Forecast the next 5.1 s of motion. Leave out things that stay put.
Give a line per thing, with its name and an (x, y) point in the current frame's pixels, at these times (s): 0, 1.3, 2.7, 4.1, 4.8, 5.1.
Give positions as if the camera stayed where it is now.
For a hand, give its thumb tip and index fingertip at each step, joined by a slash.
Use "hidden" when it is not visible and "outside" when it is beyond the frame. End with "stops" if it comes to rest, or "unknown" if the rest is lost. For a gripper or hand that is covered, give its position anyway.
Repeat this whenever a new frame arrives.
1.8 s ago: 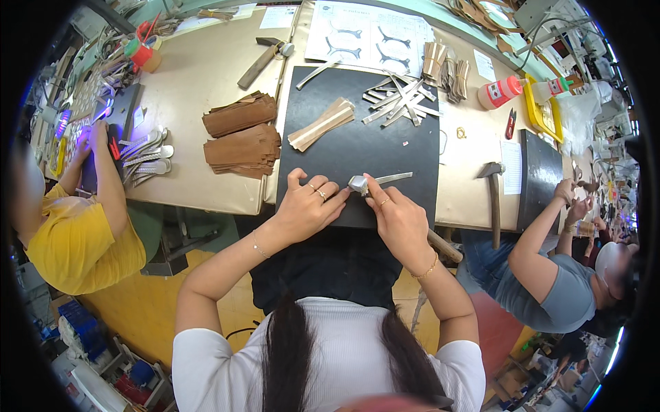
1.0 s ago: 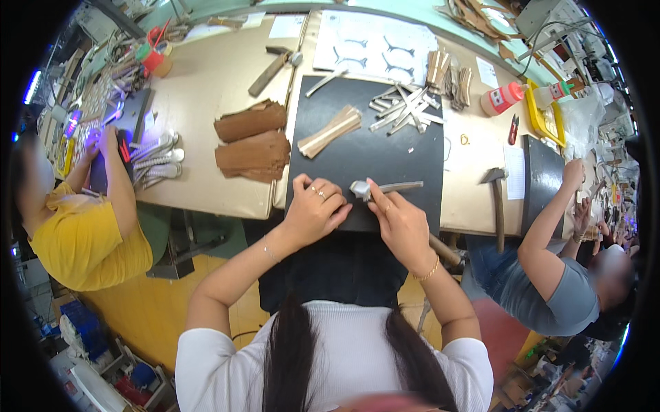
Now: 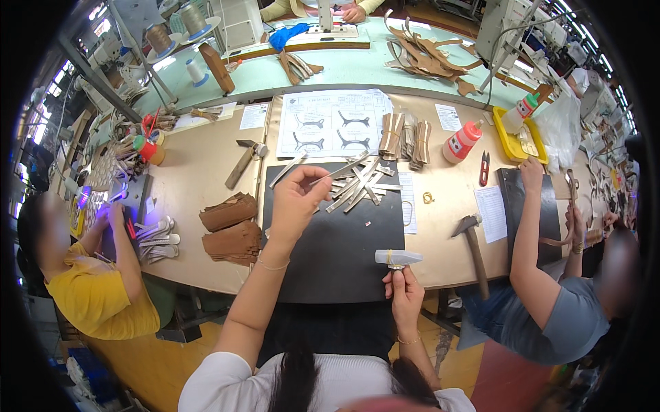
hammer with shiny silver head: (397, 259) (406, 258) (383, 260) (398, 259) (395, 254) (378, 252)
tan strip with pale center: hidden hidden hidden hidden (322, 252) (349, 251)
pile of folded whitish strips: (361, 182) (383, 181) (367, 189) stops
left hand: (328, 180)/(327, 175) (383, 210)/(378, 157) (292, 223)/(287, 204) (312, 218)/(306, 210) (323, 254)/(315, 248) (348, 252)/(349, 243)
right hand: (395, 271)/(390, 261) (403, 267)/(395, 275) (385, 272)/(384, 257) (397, 271)/(391, 264) (393, 267)/(390, 255) (385, 268)/(385, 247)

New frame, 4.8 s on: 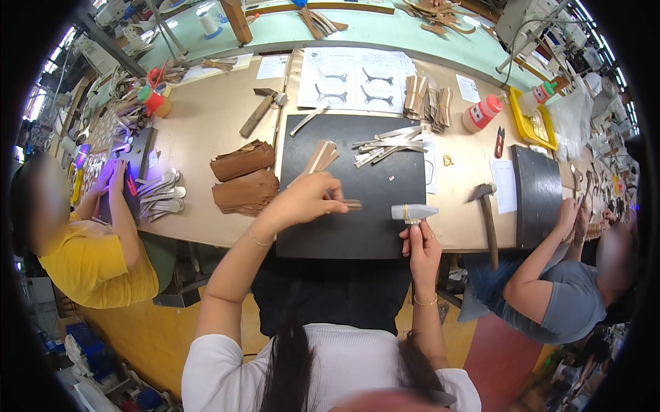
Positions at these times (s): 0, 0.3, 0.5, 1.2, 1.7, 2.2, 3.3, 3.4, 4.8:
hammer with shiny silver head: (414, 213) (399, 209) (392, 208) (386, 200) (386, 200) (386, 202) (377, 209) (378, 208) (369, 209)
tan strip with pale center: (342, 205) (368, 207) (369, 207) (373, 206) (371, 209) (368, 210) (361, 214) (360, 215) (350, 219)
left hand: (344, 207)/(335, 201) (367, 207)/(368, 198) (368, 209)/(371, 201) (368, 213)/(372, 207) (365, 213)/(369, 210) (364, 213)/(365, 212) (356, 216)/(357, 213) (354, 218)/(356, 214) (343, 220)/(349, 213)
right hand: (411, 226)/(408, 214) (405, 226)/(406, 204) (399, 226)/(400, 203) (393, 217)/(392, 192) (393, 217)/(393, 194) (393, 220)/(392, 195) (386, 226)/(385, 203) (386, 224)/(383, 200) (379, 226)/(373, 201)

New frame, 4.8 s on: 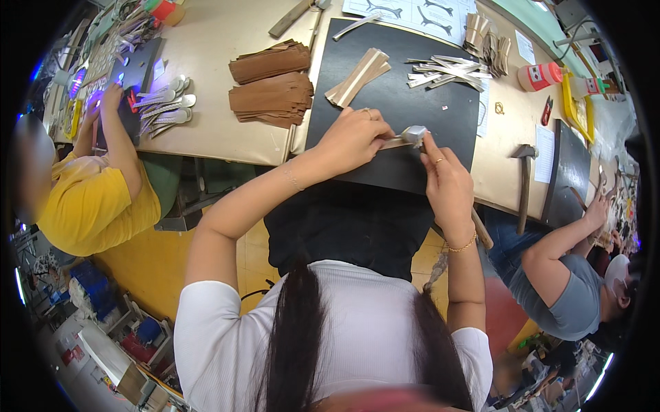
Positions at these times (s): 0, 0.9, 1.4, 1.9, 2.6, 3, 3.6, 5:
hammer with shiny silver head: (415, 136) (425, 127) (418, 128) (422, 128) (414, 137) (408, 137) (403, 136) (397, 131)
tan strip with pale center: (390, 143) (399, 135) (403, 135) (402, 135) (393, 140) (389, 141) stops
left hand: (382, 143)/(389, 137) (391, 138)/(397, 130) (389, 140)/(398, 133) (387, 142)/(395, 136) (383, 142)/(390, 136) (377, 144)/(386, 137) (372, 151)/(378, 144) (364, 161)/(373, 147)
right hand: (423, 158)/(422, 129) (430, 149)/(433, 122) (428, 149)/(429, 119) (427, 151)/(429, 120) (420, 158)/(420, 127) (417, 159)/(416, 128) (413, 159)/(412, 127) (402, 155)/(405, 123)

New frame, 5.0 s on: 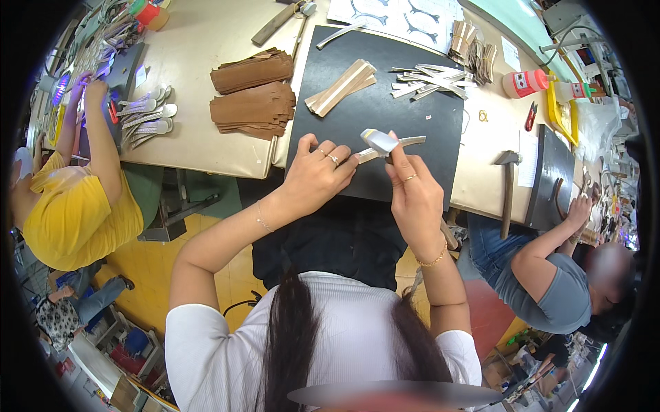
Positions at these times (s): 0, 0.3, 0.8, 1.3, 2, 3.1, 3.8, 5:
hammer with shiny silver head: (381, 143) (375, 156) (360, 154) (462, 170) (412, 170) (423, 142) (431, 127) (408, 140)
tan strip with pale center: (369, 154) (386, 148) (385, 147) (393, 152) (385, 163) (399, 139) (397, 138) (385, 144)
left hand: (347, 172)/(356, 158) (346, 173)/(353, 159) (339, 163)/(340, 156) (371, 150)/(394, 155) (382, 164)/(387, 151) (396, 144)/(401, 139) (393, 146)/(401, 139) (382, 148)/(387, 143)
right hand: (386, 167)/(388, 134) (386, 176)/(381, 146) (373, 174)/(366, 144) (456, 188)/(464, 170) (416, 189)/(422, 163) (425, 162)/(432, 137) (429, 150)/(438, 124) (413, 161)/(417, 136)

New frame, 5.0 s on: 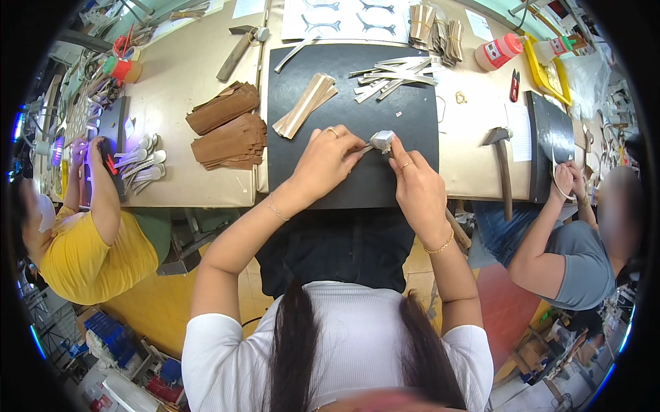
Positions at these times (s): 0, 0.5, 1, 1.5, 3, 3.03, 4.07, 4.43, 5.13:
hammer with shiny silver head: (383, 141) (380, 144) (380, 137) (370, 142) (366, 147) (366, 146) (367, 145) (365, 147) (359, 146)
tan strip with pale center: (362, 150) (364, 148) (364, 149) (360, 151) (354, 161) (354, 162) (356, 150) (354, 154) (355, 156)
left hand: (360, 155)/(364, 148) (359, 157)/(361, 152) (353, 161)/(356, 156) (352, 162)/(357, 156) (341, 176)/(347, 169) (341, 177)/(347, 169) (348, 162)/(350, 157) (344, 163)/(345, 157) (340, 169)/(342, 165)
right hand: (393, 162)/(391, 136) (390, 163)/(385, 133) (389, 159)/(388, 128) (383, 162)/(378, 132) (375, 172)/(369, 141) (374, 173)/(367, 142) (380, 164)/(373, 133) (378, 166)/(371, 137) (372, 169)/(363, 140)

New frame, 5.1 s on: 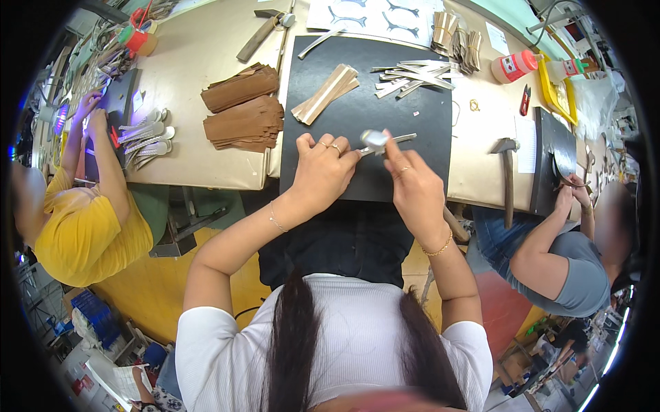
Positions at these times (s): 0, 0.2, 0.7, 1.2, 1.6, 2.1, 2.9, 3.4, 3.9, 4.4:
hammer with shiny silver head: (375, 140) (375, 149) (374, 153) (367, 152) (362, 152) (354, 151) (429, 161) (428, 159) (423, 159) (420, 158)
tan strip with pale center: (367, 150) (363, 154) (385, 146) (384, 145) (382, 147) (382, 148) (372, 120) (417, 63) stops
tan strip with pale center: hidden hidden hidden hidden hidden hidden hidden hidden (341, 86) (334, 102)
left hand: (352, 161)/(355, 158) (351, 159)/(352, 156) (347, 162)/(348, 158) (343, 170)/(348, 161) (343, 172)/(345, 162) (342, 178)/(345, 166) (368, 96)/(371, 94) (369, 56)/(371, 43) (335, 93)/(335, 83) (343, 98)/(331, 103)
right hand: (386, 164)/(381, 134) (387, 168)/(380, 139) (386, 170)/(379, 142) (382, 171)/(374, 141) (377, 170)/(368, 142) (371, 173)/(360, 141) (429, 179)/(435, 158) (429, 177)/(432, 158) (425, 177)/(428, 162) (422, 177)/(426, 159)

